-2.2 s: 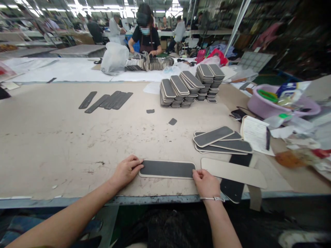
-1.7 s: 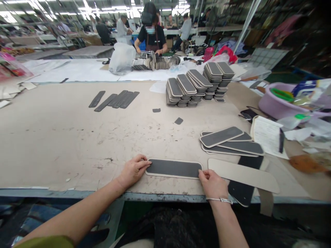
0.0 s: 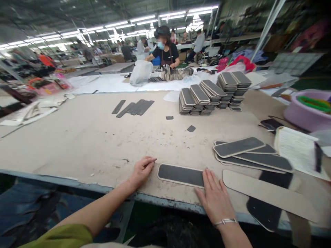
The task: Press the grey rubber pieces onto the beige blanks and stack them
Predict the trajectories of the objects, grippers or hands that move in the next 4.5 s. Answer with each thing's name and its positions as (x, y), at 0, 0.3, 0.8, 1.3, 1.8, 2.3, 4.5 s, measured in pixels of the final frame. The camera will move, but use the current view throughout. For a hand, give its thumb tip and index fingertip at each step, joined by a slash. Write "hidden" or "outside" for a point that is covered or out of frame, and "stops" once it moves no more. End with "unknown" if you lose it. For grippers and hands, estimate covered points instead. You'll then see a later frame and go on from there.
beige blank with grey rubber face: (184, 176) (186, 175) (185, 176) (185, 175) (182, 173) (207, 149) (245, 147)
beige blank: (268, 194) (268, 194) (268, 194) (268, 194) (268, 194) (268, 194) (185, 174)
left hand: (154, 165)/(159, 162) (207, 210)/(202, 178) (170, 187)/(175, 168) (170, 185)/(177, 169) (173, 175)/(174, 166) (214, 147)/(203, 149) (148, 114)/(146, 115)
right hand: (196, 188)/(203, 172) (200, 189)/(202, 173) (194, 186)/(201, 171) (193, 189)/(200, 171) (214, 197)/(216, 182) (226, 203)/(222, 191) (183, 185)/(185, 170)

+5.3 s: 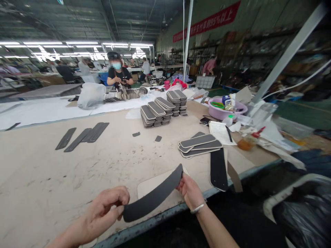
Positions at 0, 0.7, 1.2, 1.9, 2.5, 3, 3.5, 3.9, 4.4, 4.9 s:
beige blank: (158, 185) (158, 185) (158, 185) (158, 185) (158, 185) (158, 185) (166, 181) stops
grey rubber strip: (154, 197) (164, 183) (164, 182) (163, 182) (164, 182) (164, 182) (165, 182) (162, 181) (165, 182) (166, 182)
left hand: (124, 205)/(124, 212) (140, 186)/(138, 189) (142, 185)/(138, 190) (142, 186)/(139, 190) (142, 187)/(139, 191) (141, 188)/(138, 186) (141, 187)/(139, 188) (142, 187)/(139, 187) (177, 188)/(177, 176) (153, 209)/(153, 185)
right hand: (184, 173)/(177, 170) (187, 170)/(189, 170) (185, 171)/(187, 172) (185, 171)/(187, 172) (185, 171)/(187, 172) (185, 171)/(187, 172) (152, 196)/(153, 176) (175, 184)/(177, 169) (177, 183)/(176, 172) (178, 182)/(178, 169)

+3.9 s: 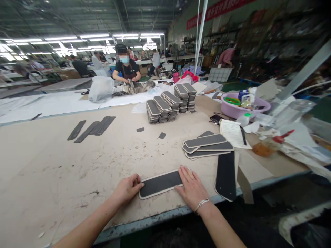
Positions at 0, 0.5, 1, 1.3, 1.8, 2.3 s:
beige blank: (162, 184) (165, 185) (165, 185) (169, 184) (169, 183) (169, 181)
left hand: (142, 185)/(139, 186) (178, 193)/(179, 179) (151, 211)/(152, 185) (150, 206)/(153, 186) (150, 196)/(154, 184) (159, 179)/(153, 181)
right hand: (176, 188)/(179, 171) (179, 186)/(179, 174) (180, 186)/(181, 171) (152, 203)/(155, 180) (183, 189)/(186, 172) (198, 190)/(193, 181)

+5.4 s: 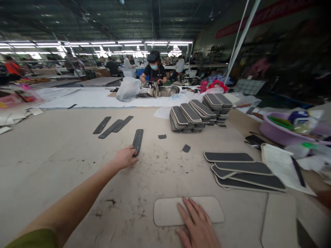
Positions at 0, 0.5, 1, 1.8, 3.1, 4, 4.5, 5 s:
beige blank with black back: (188, 211) (192, 218) (192, 218) (192, 218) (192, 218) (191, 215) (186, 213) (187, 212)
grey rubber strip: (138, 142) (160, 198) outside (187, 210) (187, 209) (187, 211) (183, 208) (186, 208)
left hand: (137, 158)/(135, 156) (135, 213)/(133, 209) (141, 228)/(138, 225) (161, 207)/(156, 206) (158, 206)/(155, 201) (158, 205)/(157, 201) (161, 208)/(162, 195) outside/(196, 210)
right hand: (183, 228)/(179, 206) (206, 217)/(204, 199) (222, 231)/(212, 224) (217, 204)/(222, 207) (217, 204)/(221, 208) (166, 242)/(170, 207) (204, 223)/(206, 200) (203, 223)/(205, 200)

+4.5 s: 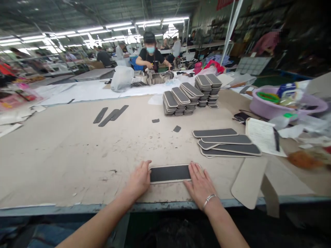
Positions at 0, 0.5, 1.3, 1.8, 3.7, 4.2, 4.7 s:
beige blank with black back: (171, 174) (174, 173) (176, 172) (172, 172) (210, 130) stops
grey rubber strip: (171, 173) (174, 172) (175, 170) (170, 170) (210, 129) stops
beige blank: (249, 181) (249, 181) (249, 181) (252, 177) hidden hidden (178, 171)
grey rubber strip: (109, 118) (109, 118) (109, 118) (109, 118) (109, 118) (105, 118) (106, 138)
left hand: (151, 171)/(152, 163) (180, 194)/(179, 171) (159, 184)/(163, 170) (166, 176)/(163, 172) (107, 131)/(103, 129) (104, 129)/(101, 127) (97, 149)/(96, 150)
right hand: (186, 180)/(190, 165) (186, 180)/(189, 166) (191, 181)/(195, 166) (237, 194)/(248, 183) unknown

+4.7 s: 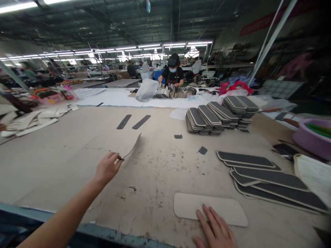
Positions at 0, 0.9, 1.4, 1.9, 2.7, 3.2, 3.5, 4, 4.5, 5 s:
beige blank: (209, 209) (216, 214) stops
grey rubber strip: (131, 149) (206, 230) (207, 208) stops
left hand: (122, 160)/(119, 160) (173, 215)/(167, 212) (183, 198)/(175, 196) (179, 200)/(174, 189) (175, 196)/(175, 189) (176, 196)/(175, 191) (176, 196)/(176, 192) (175, 196)/(175, 193) (176, 196)/(176, 197) (176, 196)/(176, 197)
right hand: (198, 236)/(197, 213) (256, 239)/(244, 231) (241, 212)/(244, 215) (239, 209)/(242, 215) (238, 209)/(242, 215) (238, 210)/(241, 215) (240, 210)/(242, 216) (240, 210)/(240, 215) (241, 210)/(241, 205) (210, 221)/(211, 196)

